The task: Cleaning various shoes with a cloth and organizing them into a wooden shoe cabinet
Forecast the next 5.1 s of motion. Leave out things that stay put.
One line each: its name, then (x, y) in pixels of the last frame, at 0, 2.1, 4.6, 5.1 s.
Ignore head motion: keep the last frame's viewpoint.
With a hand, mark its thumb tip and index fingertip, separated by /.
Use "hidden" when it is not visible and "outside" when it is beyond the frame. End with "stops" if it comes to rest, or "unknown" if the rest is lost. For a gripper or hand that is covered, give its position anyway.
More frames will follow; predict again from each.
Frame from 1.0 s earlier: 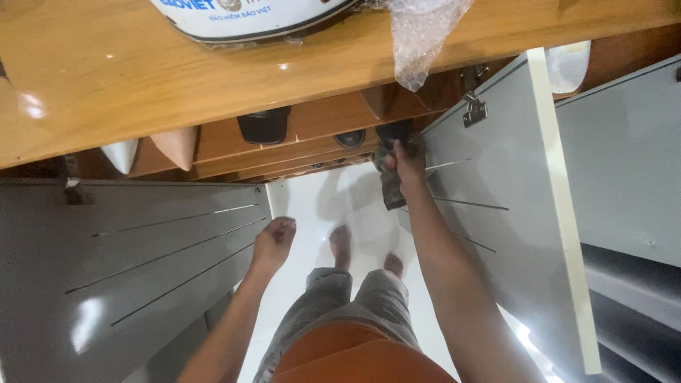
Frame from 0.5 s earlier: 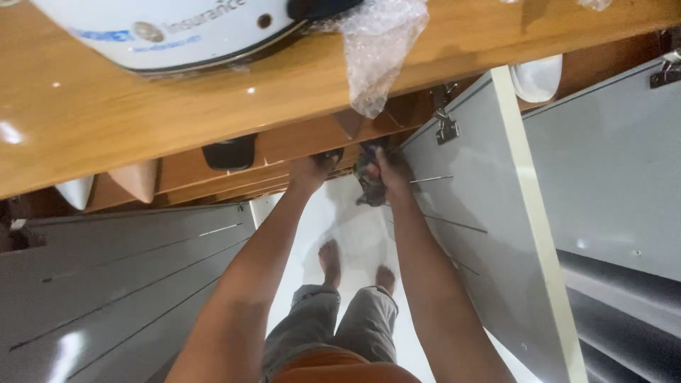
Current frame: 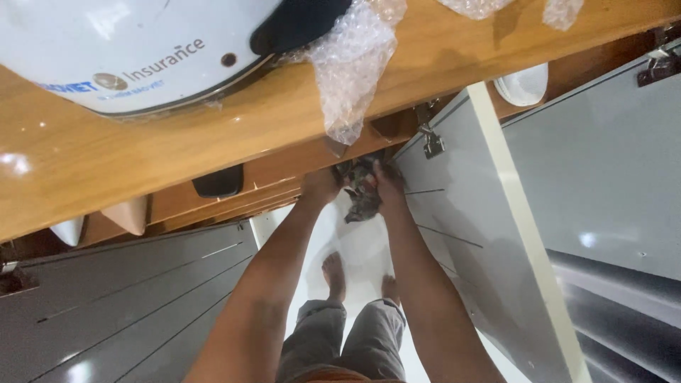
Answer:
camouflage-patterned cloth: (362, 194) outside outside outside
left hand: (350, 177)/(336, 158) outside unknown
right hand: (378, 160)/(374, 163) outside outside outside

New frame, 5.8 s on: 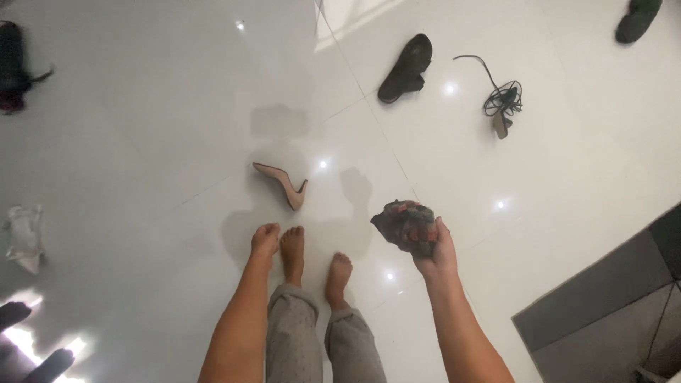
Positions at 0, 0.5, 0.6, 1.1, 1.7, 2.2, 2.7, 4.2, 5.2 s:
camouflage-patterned cloth: (406, 227) (379, 228) (383, 229) (406, 250) outside outside outside outside outside
beige high-heeled pump: (283, 184) (278, 183) (278, 186) (304, 167) (404, 330) outside outside outside outside
left hand: (277, 223)/(278, 225) (257, 160)/(251, 182) (256, 163)/(261, 175) (305, 167)/(312, 166) outside outside outside outside outside
right hand: (440, 219)/(423, 211) (405, 224)/(393, 220) (408, 225)/(396, 224) (435, 250)/(423, 237) outside outside outside outside outside

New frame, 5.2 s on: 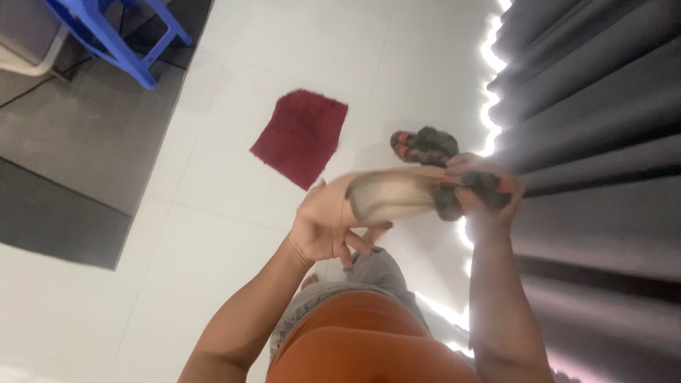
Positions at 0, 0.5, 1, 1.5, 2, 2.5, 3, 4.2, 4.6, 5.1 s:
camouflage-patterned cloth: (452, 173) (530, 14) outside outside outside outside outside outside outside outside
beige high-heeled pump: (385, 198) (471, 51) outside outside outside outside outside outside outside outside
left hand: (317, 182)/(377, 195) (456, 69)/(452, 34) outside outside outside outside outside outside outside outside
right hand: (455, 182)/(458, 175) (562, 0)/(581, 4) outside outside outside outside outside outside outside outside

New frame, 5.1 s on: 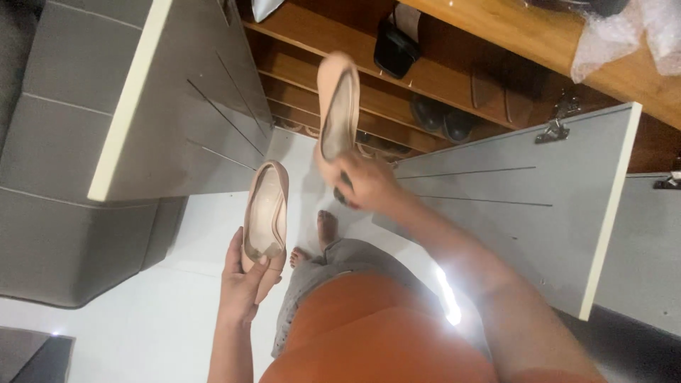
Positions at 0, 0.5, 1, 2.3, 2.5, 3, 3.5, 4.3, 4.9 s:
camouflage-patterned cloth: (346, 189) (376, 259) (387, 242) (415, 160) (415, 161) (352, 248) (355, 246) (382, 154) (393, 168)
beige high-heeled pump: (266, 226) (256, 255) (252, 278) (344, 215) (342, 213) (321, 192) (325, 185) (399, 131) (396, 134)
beige high-heeled pump: (337, 117) (356, 206) (373, 196) (414, 136) (415, 137) stops
left hand: (267, 257)/(245, 231) (256, 284)/(239, 258) (254, 307)/(238, 283) (345, 235)/(327, 221) (342, 233)/(326, 218) (323, 213)/(302, 208) (335, 213)/(313, 203) (333, 222)/(323, 215) (355, 203)/(348, 195)
right hand: (333, 181)/(334, 159) (360, 251)/(359, 230) (375, 235)/(377, 216) (416, 139)/(422, 144) (415, 139)/(422, 143) (348, 223)/(346, 225) (350, 226)/(346, 224) (397, 131)/(391, 132) (411, 149)/(398, 153)

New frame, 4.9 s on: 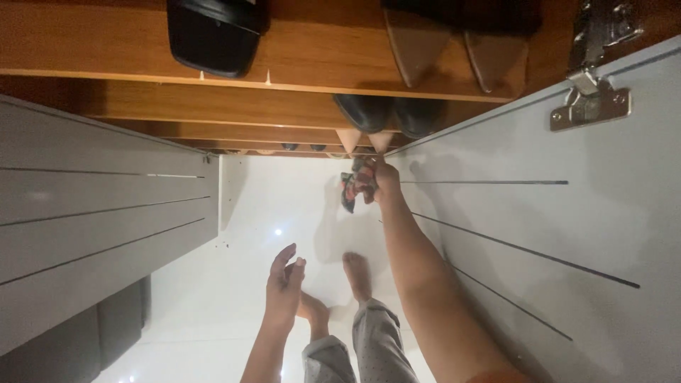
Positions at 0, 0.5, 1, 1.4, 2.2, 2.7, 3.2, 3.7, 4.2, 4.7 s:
camouflage-patterned cloth: (360, 183) (365, 174) (345, 174) (370, 177) (270, 280) outside outside outside outside outside
left hand: (300, 263)/(294, 249) (308, 215)/(307, 204) (298, 238)/(297, 229) (271, 289)/(267, 276) outside outside outside outside outside outside
right hand: (377, 152)/(361, 161) (374, 149)/(365, 160) (350, 142)/(345, 151) (387, 154)/(373, 162) (257, 251)/(245, 261) outside outside outside outside outside

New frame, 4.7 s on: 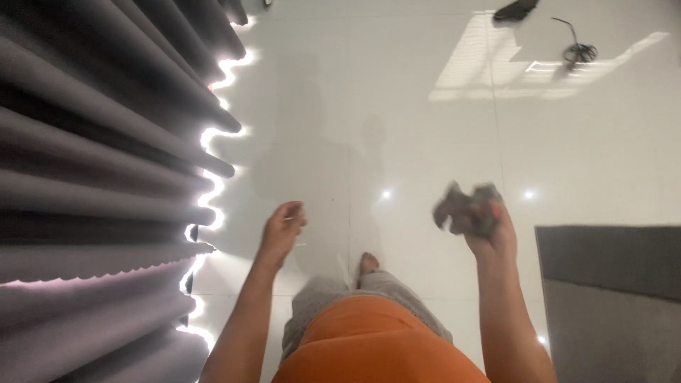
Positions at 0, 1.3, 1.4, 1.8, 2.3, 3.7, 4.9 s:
camouflage-patterned cloth: (468, 211) outside outside outside outside outside outside
dark gray curtain: (96, 181) hidden hidden outside outside outside outside
right hand: (496, 198)/(484, 192) outside outside outside outside outside outside

